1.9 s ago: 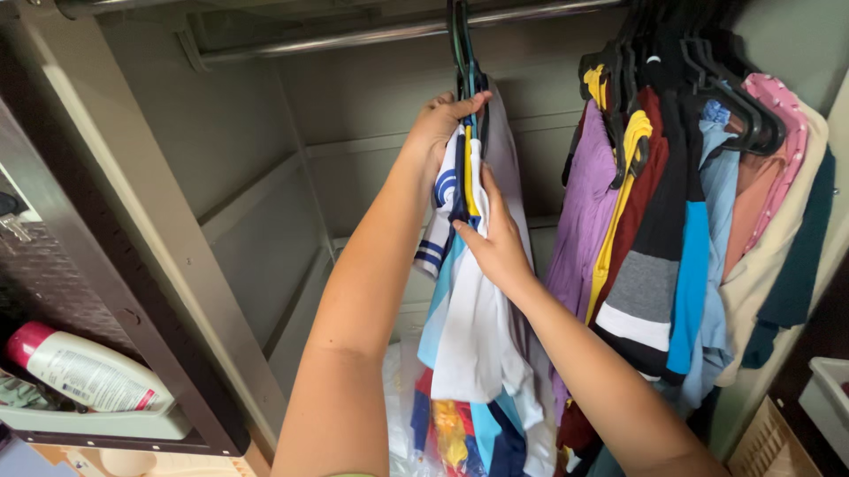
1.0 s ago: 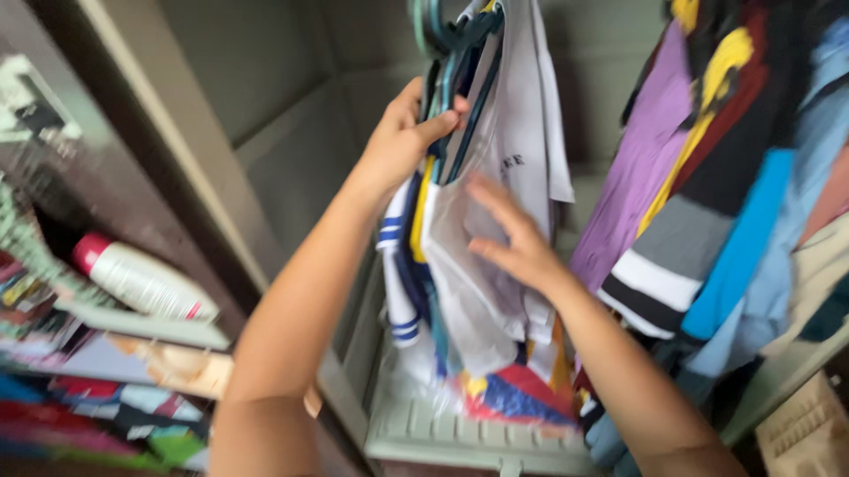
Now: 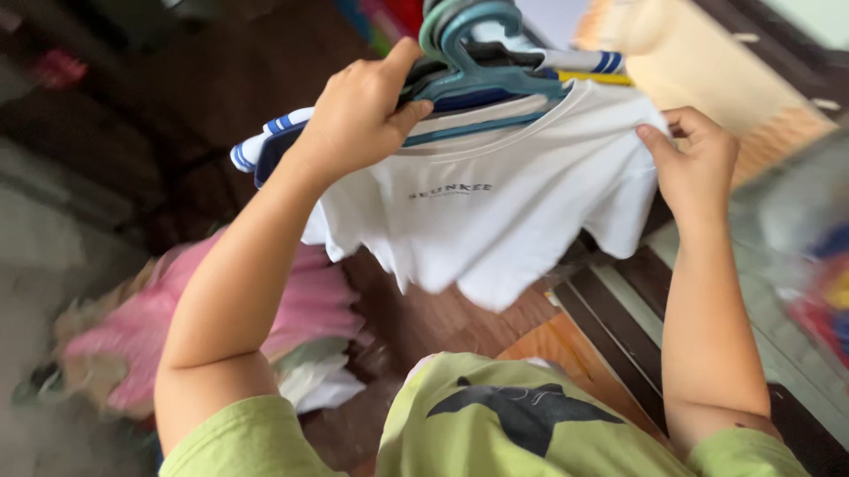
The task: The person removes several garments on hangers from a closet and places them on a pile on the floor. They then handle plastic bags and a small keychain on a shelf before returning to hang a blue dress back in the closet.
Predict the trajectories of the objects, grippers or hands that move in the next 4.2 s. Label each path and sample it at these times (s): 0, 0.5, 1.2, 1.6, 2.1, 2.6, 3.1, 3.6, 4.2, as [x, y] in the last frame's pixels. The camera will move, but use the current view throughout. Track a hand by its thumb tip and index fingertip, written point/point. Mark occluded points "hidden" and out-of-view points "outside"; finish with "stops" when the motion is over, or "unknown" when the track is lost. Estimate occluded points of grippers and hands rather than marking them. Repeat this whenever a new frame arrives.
bunch of T-shirts on hangers with white SEUNKEE shirt: [471, 186] [381, 194] [336, 251] [241, 257] [191, 325] [227, 333] [216, 330] [219, 311] [219, 311]
left hand: [427, 107]/[418, 59] [330, 175]/[306, 167] [272, 250]/[255, 258] [142, 280]/[129, 291] [69, 361]/[54, 369] [115, 387]/[75, 412] [130, 380]/[87, 408] [194, 239]/[170, 221] [411, 228]/[420, 201]
right hand: [641, 133]/[654, 134] [452, 135]/[454, 97] [313, 175]/[295, 164] [202, 199]/[176, 165] [153, 269]/[127, 259] [136, 299]/[113, 295] [135, 297]/[113, 292] [200, 231]/[179, 213] [445, 227]/[450, 199]

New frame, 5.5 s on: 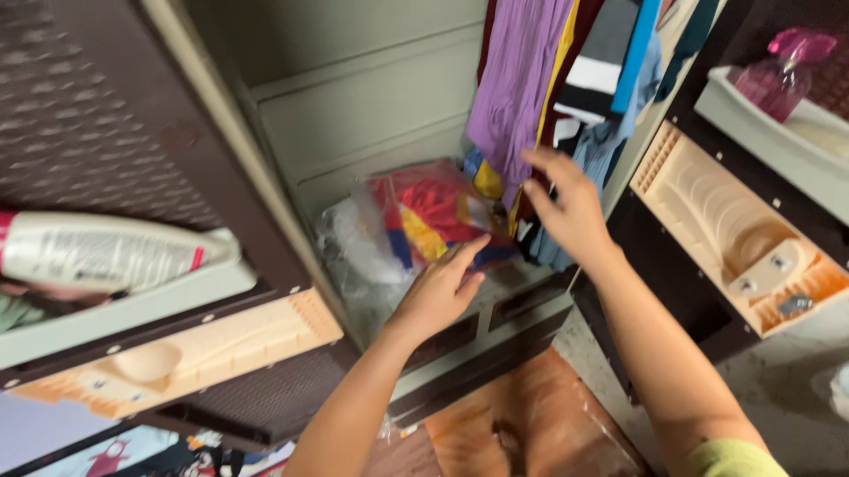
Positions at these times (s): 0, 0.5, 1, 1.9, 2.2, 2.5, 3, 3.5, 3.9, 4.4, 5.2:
bunch of maroon, yellow and purple tops on hangers: [524, 86] [524, 86] [552, 30] [528, 22] [519, 15] [508, 36] [471, 98] [395, 247] outside outside outside
left hand: [478, 278]/[483, 238] [561, 53]/[574, 12] outside outside outside outside outside [341, 171]/[316, 170] outside outside outside
right hand: [529, 185]/[526, 153] outside outside outside outside outside [515, 76]/[525, 28] [426, 185]/[450, 127] [313, 340]/[304, 288] outside outside

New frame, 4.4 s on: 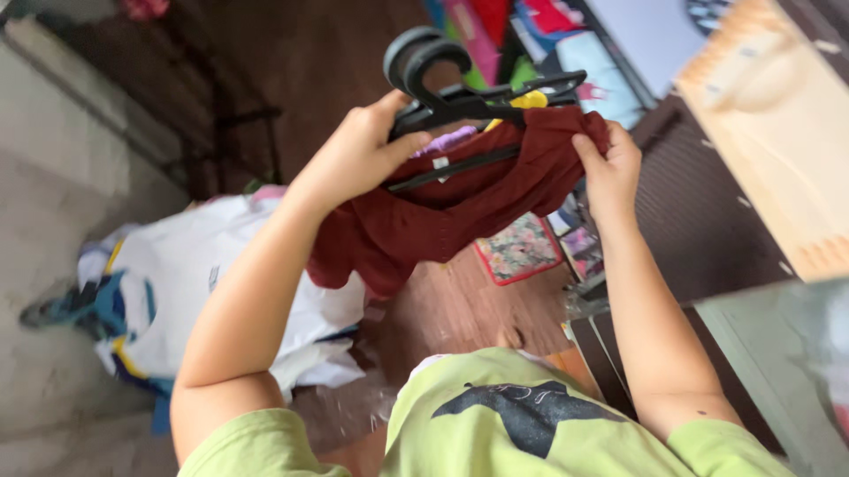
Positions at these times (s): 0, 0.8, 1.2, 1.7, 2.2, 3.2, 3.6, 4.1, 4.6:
bunch of maroon, yellow and purple tops on hangers: [451, 199] [397, 200] [346, 197] [219, 273] [237, 288] [251, 288] stops
left hand: [427, 137]/[421, 101] [330, 177]/[320, 190] [250, 201]/[252, 214] [85, 265]/[81, 271] [99, 301]/[87, 308] [163, 313]/[127, 306] [181, 330]/[162, 321] [188, 328]/[170, 313] [186, 319]/[165, 300]
right hand: [578, 136]/[584, 124] [422, 183]/[421, 179] [363, 183]/[363, 177] [234, 221]/[225, 209] [230, 241]/[223, 236] [253, 247]/[246, 239] [268, 260]/[262, 253] [263, 269]/[258, 263] [270, 259]/[265, 252]

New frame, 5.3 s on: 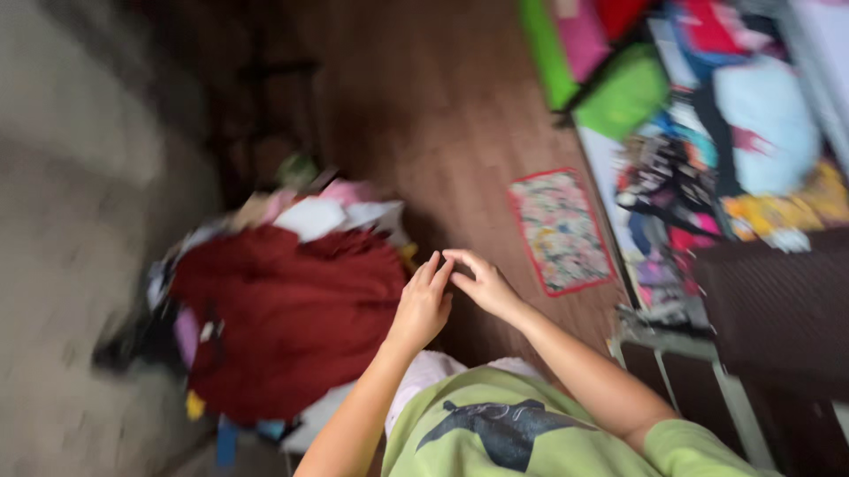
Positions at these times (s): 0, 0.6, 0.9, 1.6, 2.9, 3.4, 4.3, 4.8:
left hand: [446, 299]/[448, 259] [703, 437]/[746, 417] outside outside unknown
right hand: [455, 275]/[449, 253] [743, 442]/[757, 419] outside outside unknown

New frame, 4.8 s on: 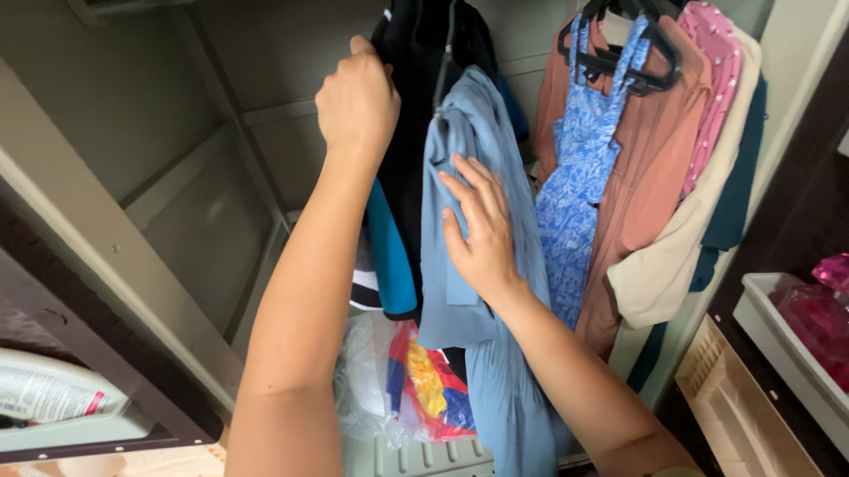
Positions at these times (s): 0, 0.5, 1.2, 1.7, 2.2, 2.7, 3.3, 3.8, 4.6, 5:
bunch of black polo shirts with blue and grey sleeves: [402, 186] [355, 243] [373, 239] [390, 214] [366, 265] [312, 391] outside outside outside outside
light blue garment on a hanger: [484, 258] [493, 240] [480, 271] [472, 277] [488, 256] [430, 462] stops
left hand: [388, 67]/[365, 65] [319, 166]/[291, 173] [320, 139]/[301, 138] [366, 113]/[347, 113] [319, 202]/[301, 207] [210, 423]/[187, 413] outside outside outside outside
right hand: [449, 208]/[444, 174] [393, 273]/[375, 256] [420, 250]/[413, 226] [465, 201]/[472, 166] [503, 194]/[519, 159] [342, 307]/[349, 254] outside outside outside outside

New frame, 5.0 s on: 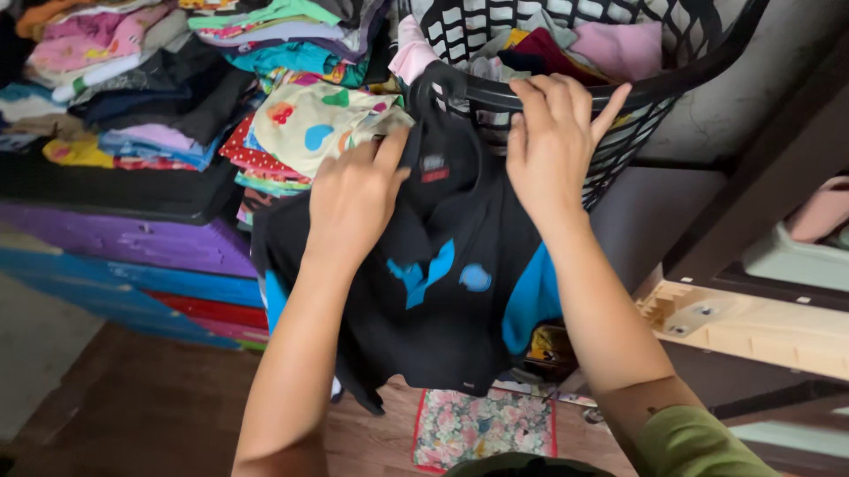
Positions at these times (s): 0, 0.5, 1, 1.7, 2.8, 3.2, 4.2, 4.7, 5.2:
bunch of black polo shirts with blue and grey sleeves: [424, 278] [417, 256] [423, 252] stops
left hand: [403, 174]/[402, 123] [413, 149]/[422, 104] [407, 188]/[407, 143] [651, 437]/[676, 422] outside outside outside outside outside
right hand: [519, 118]/[516, 88] [514, 112]/[508, 86] [511, 178]/[515, 141] [733, 446]/[726, 424] outside outside unknown

